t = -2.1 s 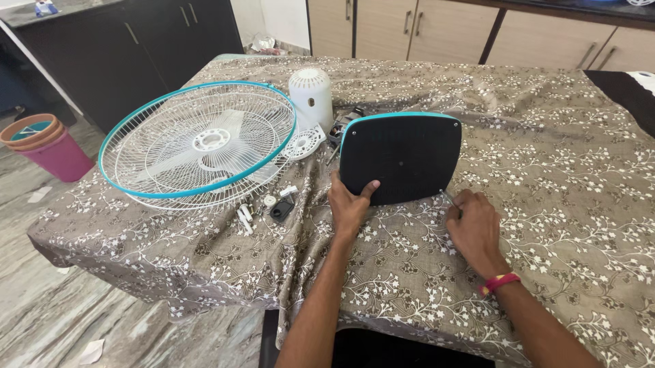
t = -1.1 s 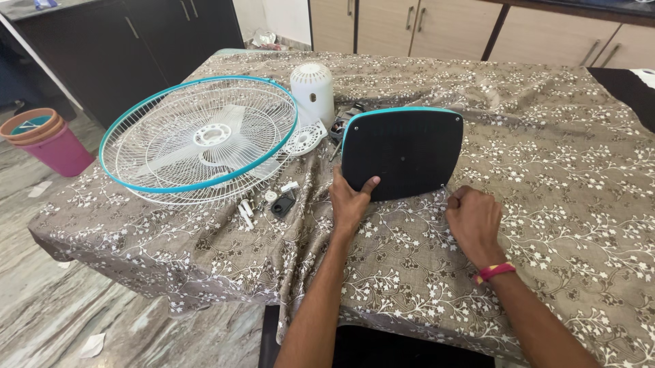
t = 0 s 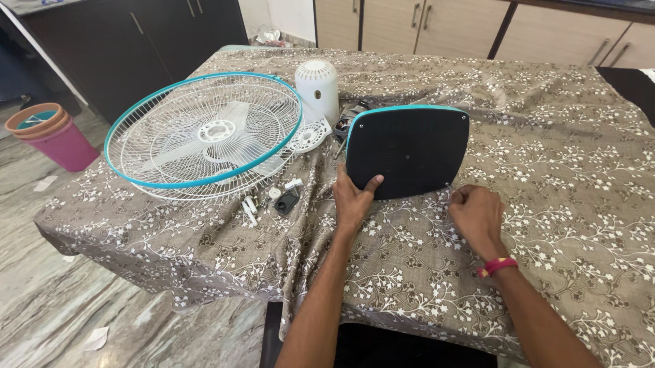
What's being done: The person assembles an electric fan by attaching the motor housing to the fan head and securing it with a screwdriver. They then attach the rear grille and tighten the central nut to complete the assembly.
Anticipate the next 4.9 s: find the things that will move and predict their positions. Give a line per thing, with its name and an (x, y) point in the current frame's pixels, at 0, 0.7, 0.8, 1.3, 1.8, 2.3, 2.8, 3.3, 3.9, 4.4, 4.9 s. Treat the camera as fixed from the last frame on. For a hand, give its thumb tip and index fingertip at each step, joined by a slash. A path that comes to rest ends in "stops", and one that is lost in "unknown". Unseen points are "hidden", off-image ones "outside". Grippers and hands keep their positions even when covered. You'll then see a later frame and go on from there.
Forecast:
teal fan stand with black-bottomed base: (407, 151) (409, 151) (409, 150) (406, 150) (407, 152) (405, 152) (405, 152) (407, 154) (406, 152) (411, 153) (432, 153)
green-handled screwdriver: (453, 192) (455, 192) (454, 191) (465, 207) (460, 187) (459, 193) (457, 190) (456, 190) (454, 187) (473, 183) (482, 195)
left hand: (382, 178)/(359, 167) (385, 177)/(361, 166) (385, 178)/(359, 165) (382, 178)/(358, 164) (385, 181)/(362, 167) (377, 174)/(357, 165) (384, 178)/(362, 159) (385, 188)/(370, 168) (384, 193)/(373, 174) (388, 197)/(378, 175) (401, 215)/(407, 178)
right hand: (462, 203)/(455, 205) (456, 194)/(449, 201) (455, 188)/(451, 203) (457, 190)/(452, 188) (455, 191)/(450, 184) (470, 202)/(461, 189) (465, 195)/(462, 188) (464, 205)/(460, 187) (461, 193)/(454, 200) (449, 186)/(458, 186) (480, 166)/(481, 171)

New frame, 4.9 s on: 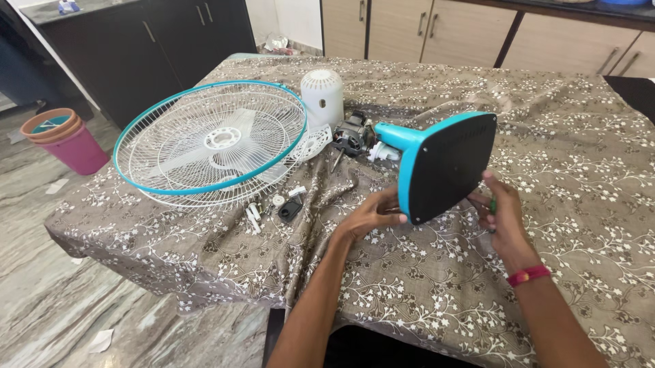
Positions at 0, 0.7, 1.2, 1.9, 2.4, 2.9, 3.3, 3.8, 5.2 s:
teal fan stand with black-bottomed base: (438, 162) (452, 157) (488, 137) stops
green-handled screwdriver: (488, 204) hidden hidden hidden hidden (435, 180) (434, 184) (440, 186) (435, 184)
left hand: (405, 223)/(412, 186) (418, 247)/(419, 220) (388, 202)/(396, 192) (381, 198)/(388, 190) (388, 211)/(381, 182) (376, 191)/(371, 181) (368, 197)/(368, 182) (364, 194)/(367, 186) (421, 241)/(426, 228)
right hand: (486, 175)/(487, 180) (414, 213)/(463, 139) (491, 189)/(533, 142) (426, 218)/(436, 211) (424, 185)/(427, 188) (429, 183)/(432, 178) (428, 187)/(428, 179) (432, 189)/(433, 182) (432, 190)/(436, 181)

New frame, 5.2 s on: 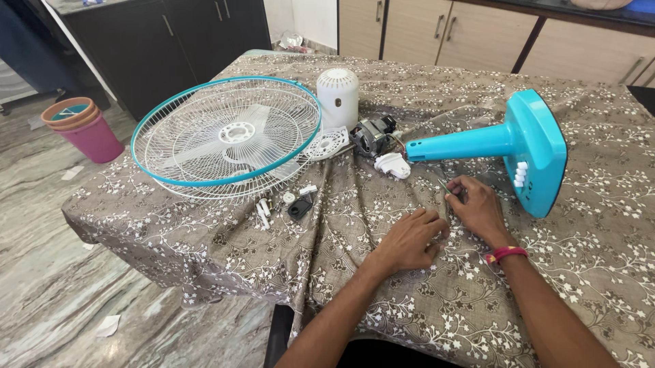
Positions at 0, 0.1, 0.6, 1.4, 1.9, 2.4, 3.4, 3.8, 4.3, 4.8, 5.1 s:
teal fan stand with black-bottomed base: (512, 143) (512, 143) (512, 143) (512, 144) (525, 143) (530, 149) (524, 144) stops
green-handled screwdriver: (450, 191) (450, 191) (448, 195) (460, 201) (460, 201) (460, 201) (460, 201) (460, 201) (460, 201) hidden hidden
metal fan motor with white bracket: (374, 136) (374, 136) (374, 136) (374, 136) (374, 136) (374, 136) (374, 136) (374, 136) (376, 139) (385, 147) (386, 145)
left hand: (434, 248)/(440, 236) (435, 248)/(440, 235) (432, 245)/(425, 216) (388, 202)/(375, 185) (385, 203)/(374, 187) (384, 204)/(376, 188) (385, 204)/(377, 190) (386, 205)/(375, 190) (377, 201)/(375, 189) (369, 193)/(367, 185) (371, 197)/(366, 188)
right hand: (448, 197)/(451, 189) (447, 197)/(451, 189) (428, 207)/(435, 181) (475, 147)/(472, 152) (486, 146)/(478, 142) (490, 155)/(479, 152) (454, 159)/(458, 181) (392, 187)/(399, 163) (395, 183)/(394, 160) (433, 174)/(413, 155) (417, 181)/(412, 150)

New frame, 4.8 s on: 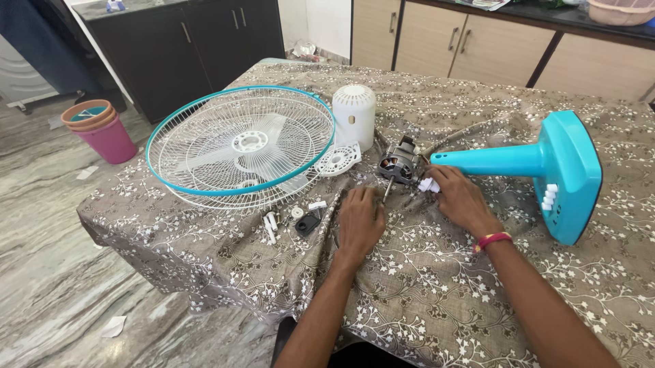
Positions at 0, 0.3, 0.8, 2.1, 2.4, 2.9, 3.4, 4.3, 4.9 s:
round white perforated motor cover plate: (338, 159) (338, 159) (339, 160) (417, 207) (418, 218) (431, 211) (425, 217) (405, 199) (401, 198)
left hand: (380, 209)/(379, 200) (383, 213)/(378, 203) (367, 193)/(352, 166) (415, 217)/(421, 207) (427, 249)/(424, 214) (392, 200)/(386, 194) (388, 216)/(403, 192) (394, 204)/(390, 191) (378, 202)/(381, 191)
right hand: (447, 192)/(428, 172) (431, 198)/(427, 167) (439, 194)/(428, 174) (428, 201)/(440, 169) (426, 216)/(420, 208) (467, 201)/(440, 187) (457, 216)/(423, 203) (421, 212)/(423, 202) (419, 204)/(416, 195)

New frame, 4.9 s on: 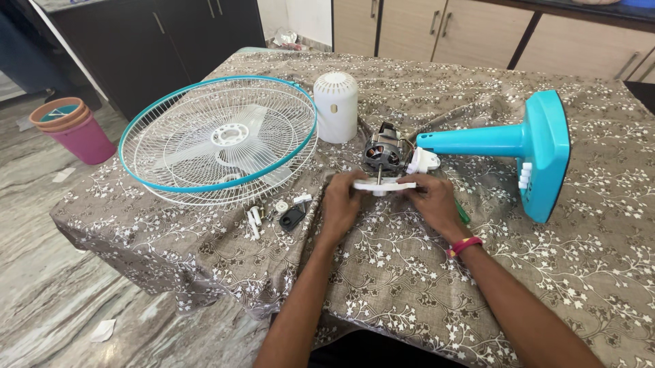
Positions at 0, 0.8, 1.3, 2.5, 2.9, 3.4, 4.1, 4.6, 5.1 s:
round white perforated motor cover plate: (383, 185) (380, 169) (381, 169) (391, 164) (387, 168) (388, 167) (384, 168) (388, 169) (390, 171)
left hand: (362, 191)/(364, 179) (374, 188)/(365, 193) (381, 184)/(375, 188) (396, 181)/(388, 193) (394, 180)/(385, 190) (396, 181)/(385, 190) (396, 183)/(387, 190) (399, 186)/(390, 193) (408, 199)/(393, 201)
right hand: (402, 190)/(399, 181) (395, 182)/(403, 185) (398, 180)/(406, 170) (408, 174)/(427, 157) (400, 177)/(442, 152) (398, 182)/(435, 143) (400, 176)/(424, 150) (393, 180)/(415, 141) (401, 183)/(413, 151)

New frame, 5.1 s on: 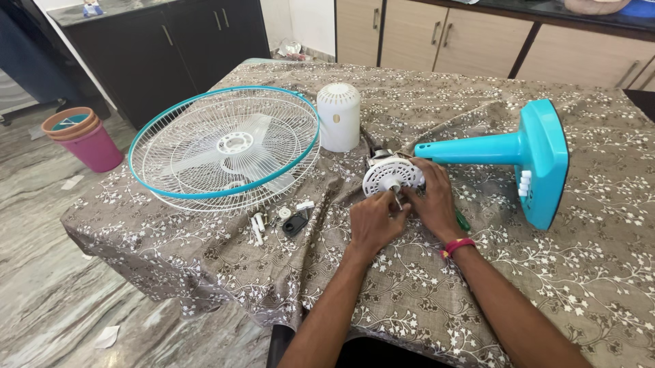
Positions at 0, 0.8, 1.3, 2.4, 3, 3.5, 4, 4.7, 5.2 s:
metal fan motor with white bracket: (386, 159) (387, 165) (391, 176) stops
round white perforated motor cover plate: (391, 180) (391, 188) (394, 203) stops
left hand: (408, 208)/(393, 209) (386, 203)/(361, 164) (382, 208)/(368, 166) stops
right hand: (402, 191)/(413, 160) (427, 188)/(440, 161) (445, 196)/(450, 169) (451, 193)/(424, 167) (437, 183)/(437, 173) (434, 183)/(438, 179) (446, 174)/(448, 174) (444, 180)/(445, 178) (447, 170)/(445, 173)

